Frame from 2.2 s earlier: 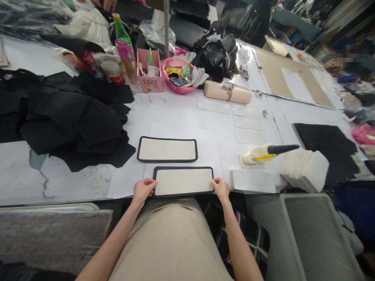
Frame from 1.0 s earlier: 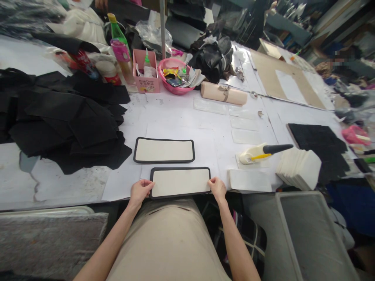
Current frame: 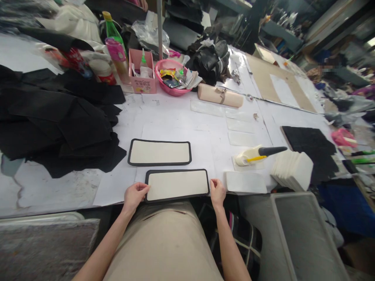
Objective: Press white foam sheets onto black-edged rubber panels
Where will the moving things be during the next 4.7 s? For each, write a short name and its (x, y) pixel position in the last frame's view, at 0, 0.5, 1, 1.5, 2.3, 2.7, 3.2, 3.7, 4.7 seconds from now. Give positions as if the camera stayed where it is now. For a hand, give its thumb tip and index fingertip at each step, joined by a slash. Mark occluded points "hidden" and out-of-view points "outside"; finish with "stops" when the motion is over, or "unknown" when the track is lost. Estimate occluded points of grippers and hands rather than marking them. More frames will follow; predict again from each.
left hand: (151, 186)/(148, 189) (151, 186)/(148, 189) (151, 186)/(148, 189) (151, 185)/(148, 189) (163, 185)/(163, 176) (168, 190)/(169, 174) (169, 190)/(169, 174) (169, 191)/(169, 174) (181, 194)/(184, 179)
right hand: (212, 180)/(211, 182) (208, 184)/(208, 186) (209, 184)/(208, 186) (192, 183)/(192, 174) (180, 185)/(182, 172) (180, 185)/(181, 172) (171, 188)/(171, 174) (190, 182)/(193, 169) (185, 184)/(187, 170)

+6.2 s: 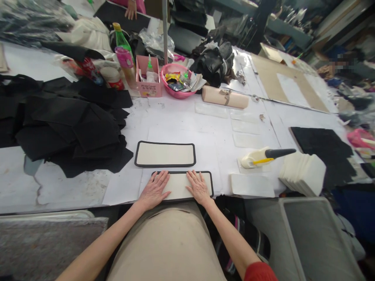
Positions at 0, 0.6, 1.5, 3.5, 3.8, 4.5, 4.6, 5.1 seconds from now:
white foam sheet: (181, 185) (183, 186) (169, 155) stops
black rubber panel: (181, 185) (183, 186) (169, 155) stops
white foam sheet: (212, 110) (212, 110) (212, 110) (214, 107) (214, 106) (235, 131) (232, 139) (210, 179)
left hand: (169, 190)/(171, 175) (154, 194)/(155, 186) (140, 155)/(137, 155) unknown
right hand: (187, 185)/(187, 172) (210, 189)/(212, 183) (198, 158)/(198, 155) (198, 108)/(197, 109) (208, 111)/(208, 112) (260, 138)/(260, 141) (264, 149)/(265, 151) (251, 188)/(255, 193)

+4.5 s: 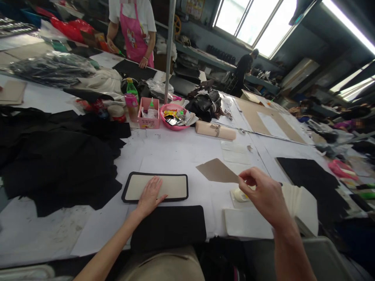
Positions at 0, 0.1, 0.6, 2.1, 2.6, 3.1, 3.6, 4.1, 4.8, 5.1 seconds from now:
white foam sheet: (219, 172) (216, 181) (197, 223) (169, 228) stops
left hand: (167, 196)/(166, 184) (167, 199)/(168, 192) (166, 216)/(168, 211) (139, 232)/(134, 236) (140, 232)/(135, 236) stops
right hand: (241, 179)/(242, 181) (244, 191)/(245, 192) (235, 235)/(239, 240) (206, 230)/(204, 231) stops

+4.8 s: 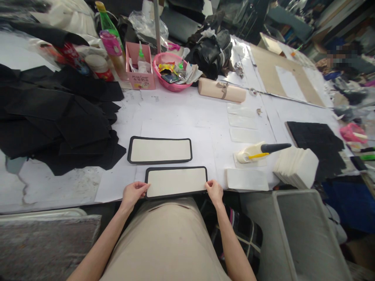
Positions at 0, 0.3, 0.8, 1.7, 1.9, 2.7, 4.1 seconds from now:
left hand: (152, 184)/(147, 187) (151, 184)/(147, 187) (152, 184)/(147, 187) (151, 184)/(148, 187) (151, 184)/(148, 187) (155, 180)/(153, 174) (178, 188)/(180, 172)
right hand: (208, 184)/(207, 185) (208, 184)/(207, 185) (208, 184)/(207, 185) (213, 178)/(212, 177) (192, 180)/(192, 171) (178, 182)/(180, 169) (190, 179)/(195, 166)

